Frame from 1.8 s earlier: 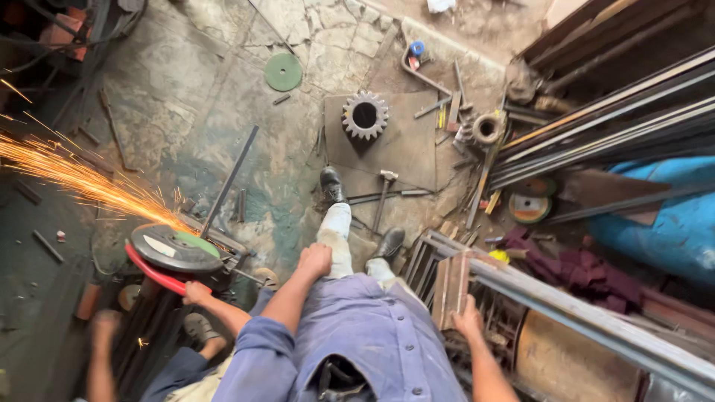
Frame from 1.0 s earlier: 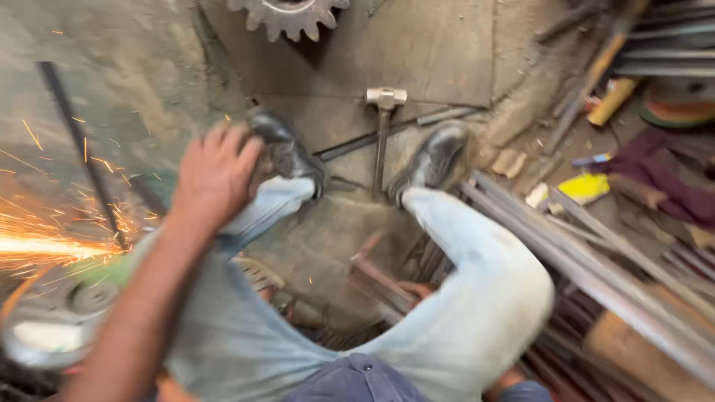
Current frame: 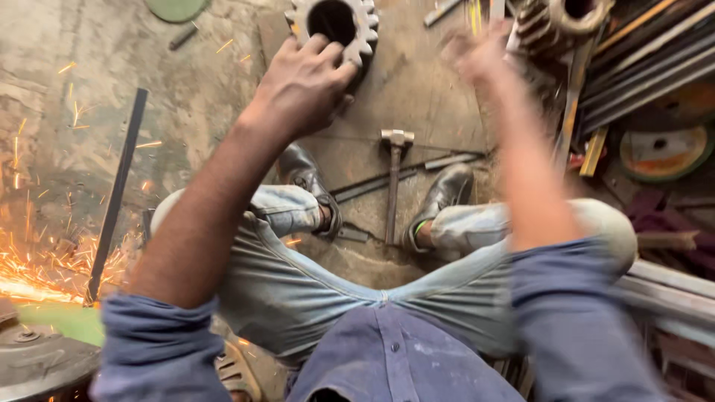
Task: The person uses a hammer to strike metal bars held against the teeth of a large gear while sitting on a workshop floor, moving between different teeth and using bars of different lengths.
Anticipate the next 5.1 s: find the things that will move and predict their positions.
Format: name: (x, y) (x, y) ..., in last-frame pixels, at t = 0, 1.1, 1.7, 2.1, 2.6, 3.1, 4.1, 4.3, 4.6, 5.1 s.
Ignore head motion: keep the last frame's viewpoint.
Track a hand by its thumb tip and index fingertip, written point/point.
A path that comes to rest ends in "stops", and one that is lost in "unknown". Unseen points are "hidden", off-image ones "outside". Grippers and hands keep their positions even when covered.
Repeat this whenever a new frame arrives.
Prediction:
large silver-topped gear: (332, 27) (325, 14) (316, 21) (348, 7) (345, 1) (358, 53) (358, 53) (358, 53) (358, 53) (334, 46)
metal-handled hammer: (393, 181) (396, 158) (391, 151) (395, 150) (386, 158) (395, 159) (401, 150) (427, 134) (448, 136) (424, 142)
left hand: (345, 101)/(342, 75) (338, 94)/(330, 37) (350, 70)/(333, 40) (403, 16)/(371, 8) (372, 15)/(352, 1) (276, 141)/(254, 119) (283, 207)/(275, 195) (281, 232)/(278, 221) (295, 227)/(317, 200) (357, 125)/(353, 96)
right hand: (458, 16)/outside (387, 169)/(403, 148) (382, 153)/(395, 141) (386, 155)/(394, 142) (381, 162)/(388, 150) (387, 172)/(398, 150) (399, 160)/(393, 139) (435, 138)/(431, 116) (454, 146)/(442, 133) (438, 161)/(429, 156)

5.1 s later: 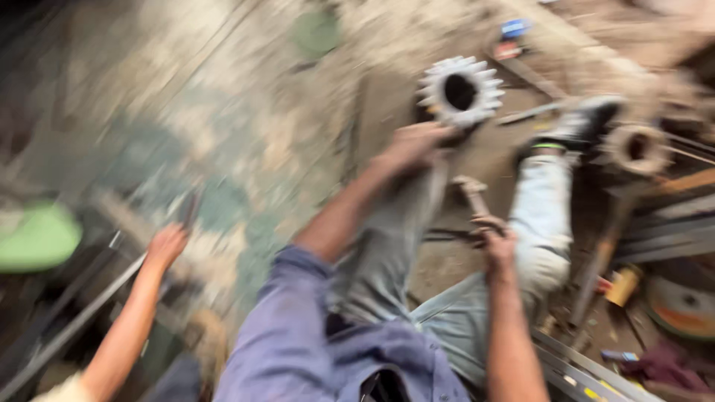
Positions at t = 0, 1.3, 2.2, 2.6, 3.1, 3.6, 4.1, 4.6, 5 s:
large silver-topped gear: (460, 93) (472, 82) (469, 96) (457, 98) stops
metal-handled hammer: (478, 205) (491, 179) (499, 185) (506, 192) (496, 203) (491, 206) (472, 193) (478, 198) (481, 194)
long grey angle bar: (164, 178) (164, 178) (164, 178) (164, 178) (164, 178) (164, 178) (275, 162) (287, 154) (418, 86)
left hand: (443, 156)/(450, 135) (454, 132)/(452, 109) (475, 141)/(470, 114) (445, 173)/(434, 158) (401, 156)/(389, 142) (304, 175)/(277, 165) (263, 205)/(249, 198) (287, 198)/(277, 195) (381, 119)/(373, 110)
right hand: (482, 228)/(476, 221) (501, 194)/(500, 190) (509, 192)/(508, 180) (526, 200)/(521, 190) (511, 211)/(508, 199) (518, 218)/(515, 206) (497, 207)/(492, 197) (495, 210)/(490, 200) (488, 211)/(485, 200)

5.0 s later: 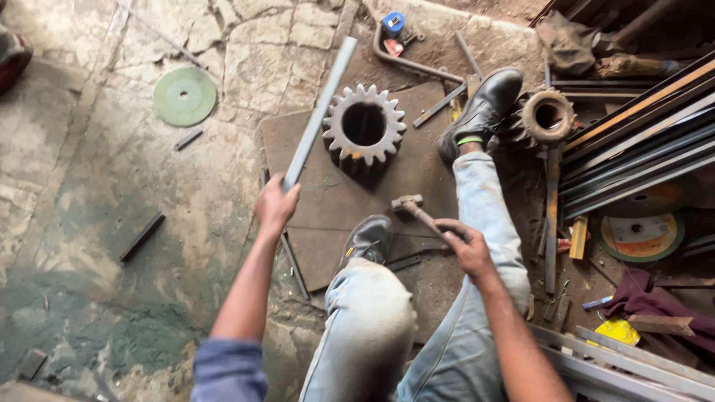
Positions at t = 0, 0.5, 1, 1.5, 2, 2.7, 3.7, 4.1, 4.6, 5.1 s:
long grey angle bar: (320, 115) (388, 61) (415, 103) (385, 61) (403, 40) (396, 65) (432, 90) (484, 74) (442, 26) (407, 84)
left hand: (298, 186)/(284, 178) (336, 129)/(327, 115) (377, 131)/(385, 125) (332, 124)/(326, 113) (323, 123)/(323, 108) (320, 114)/(327, 96) (381, 121)/(379, 122) (405, 135)/(414, 132) (416, 88)/(438, 78) (369, 125)/(378, 123)
right hand: (445, 237)/(437, 226) (435, 238)/(426, 226) (435, 242)/(426, 231) (434, 247)/(425, 235) (433, 247)/(422, 232) (435, 244)/(425, 225) stops

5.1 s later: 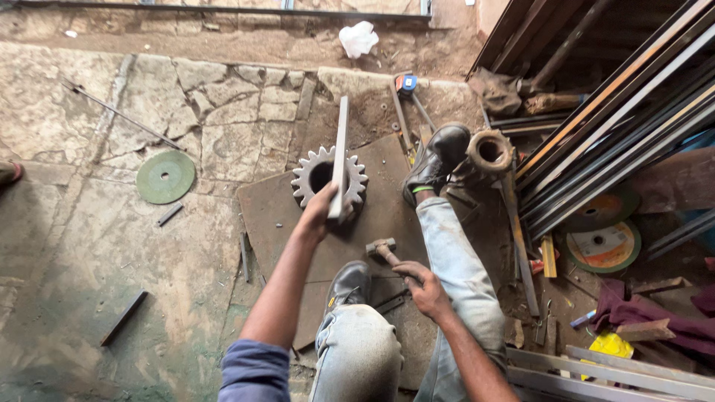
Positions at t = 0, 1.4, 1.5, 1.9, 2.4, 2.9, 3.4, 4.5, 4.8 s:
metal-handled hammer: (394, 262) (384, 291) (386, 291) (401, 268) (468, 152) (428, 114) (378, 209) (382, 248) (382, 251)
long grey angle bar: (340, 159) (344, 166) (347, 163) (356, 155) (359, 160) (351, 170) (339, 188) (330, 158) (337, 159)
left hand: (334, 184)/(343, 181) (323, 245)/(310, 247) (322, 240)/(309, 241) (310, 231)/(305, 220) (321, 234)/(309, 230) (312, 246)/(300, 245) (313, 271)/(296, 263) (333, 174)/(364, 164) (337, 182)/(366, 178)
right hand: (408, 281)/(396, 271) (385, 300)/(379, 303) (387, 299)/(378, 304) (408, 290)/(402, 293) (426, 180)/(415, 169) (400, 170)/(401, 157) (383, 233)/(393, 234) (383, 259)/(392, 262) (384, 261)/(386, 277)

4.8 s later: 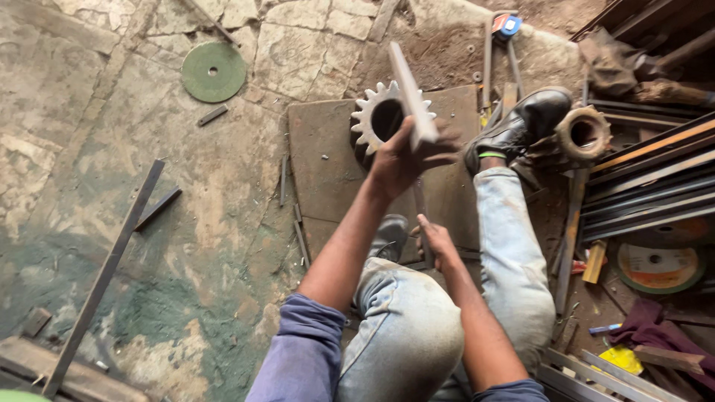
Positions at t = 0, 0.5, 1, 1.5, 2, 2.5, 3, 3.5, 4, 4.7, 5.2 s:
metal-handled hammer: (420, 207) (480, 157) (427, 166) (421, 199) (419, 202) (445, 165) (620, 60) (413, 170) (413, 181) (412, 196) (412, 201)
long grey angle bar: (411, 95) (388, 108) (393, 106) (390, 128) (412, 98) (392, 133) (357, 173) (344, 169) (384, 129) (428, 107) (425, 98)
left hand: (404, 123)/(438, 125) (377, 202)/(368, 206) (372, 200)/(359, 199) (387, 163)/(399, 157) (407, 111)/(427, 122) (392, 176)/(393, 179) (307, 255)/(302, 234) (309, 253)/(301, 230) (379, 155)/(383, 162) (426, 129)/(446, 129) (424, 127)/(445, 121)
right hand: (419, 218)/(417, 234) (470, 211)/(453, 226) (422, 187)/(420, 193) (419, 217)/(425, 225) (417, 217)/(422, 228) (447, 202)/(439, 223) (579, 114)/(546, 118) (418, 202)/(430, 207) (415, 210)/(419, 220) stops

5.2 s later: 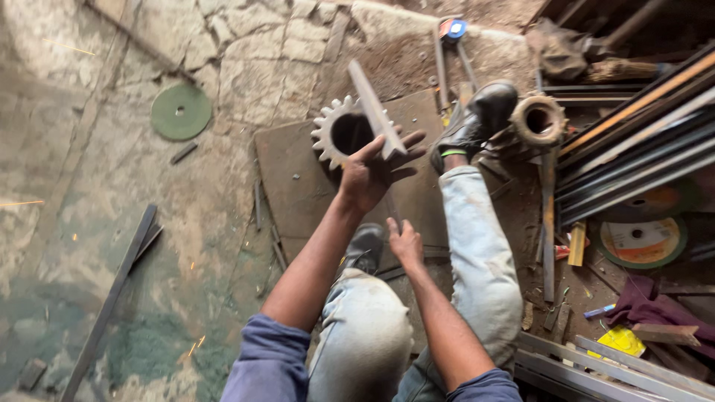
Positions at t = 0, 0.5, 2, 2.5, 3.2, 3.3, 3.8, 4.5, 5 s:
metal-handled hammer: (392, 207) (401, 213) (468, 151) (398, 178) (388, 177) (389, 183) (392, 188) (397, 205) (397, 205)
long grey angle bar: (377, 108) (368, 102) (350, 185) (344, 166) (324, 135) (313, 150) (334, 138) (359, 101) (359, 102)
left hand: (378, 137)/(400, 128) (371, 127)/(402, 117) (325, 260)/(322, 277) (323, 252)/(322, 270) (329, 211)/(313, 199) (326, 218)/(309, 207) (337, 191)/(344, 184) (363, 125)/(400, 117) (355, 122)/(407, 144)
right hand: (391, 219)/(400, 226) (399, 224)/(407, 232) (434, 156)/(431, 170) (403, 208)/(415, 216) (396, 212)/(402, 228) (396, 213)/(402, 230) (397, 218)/(402, 233) (397, 219)/(403, 242) (397, 220)/(402, 241)

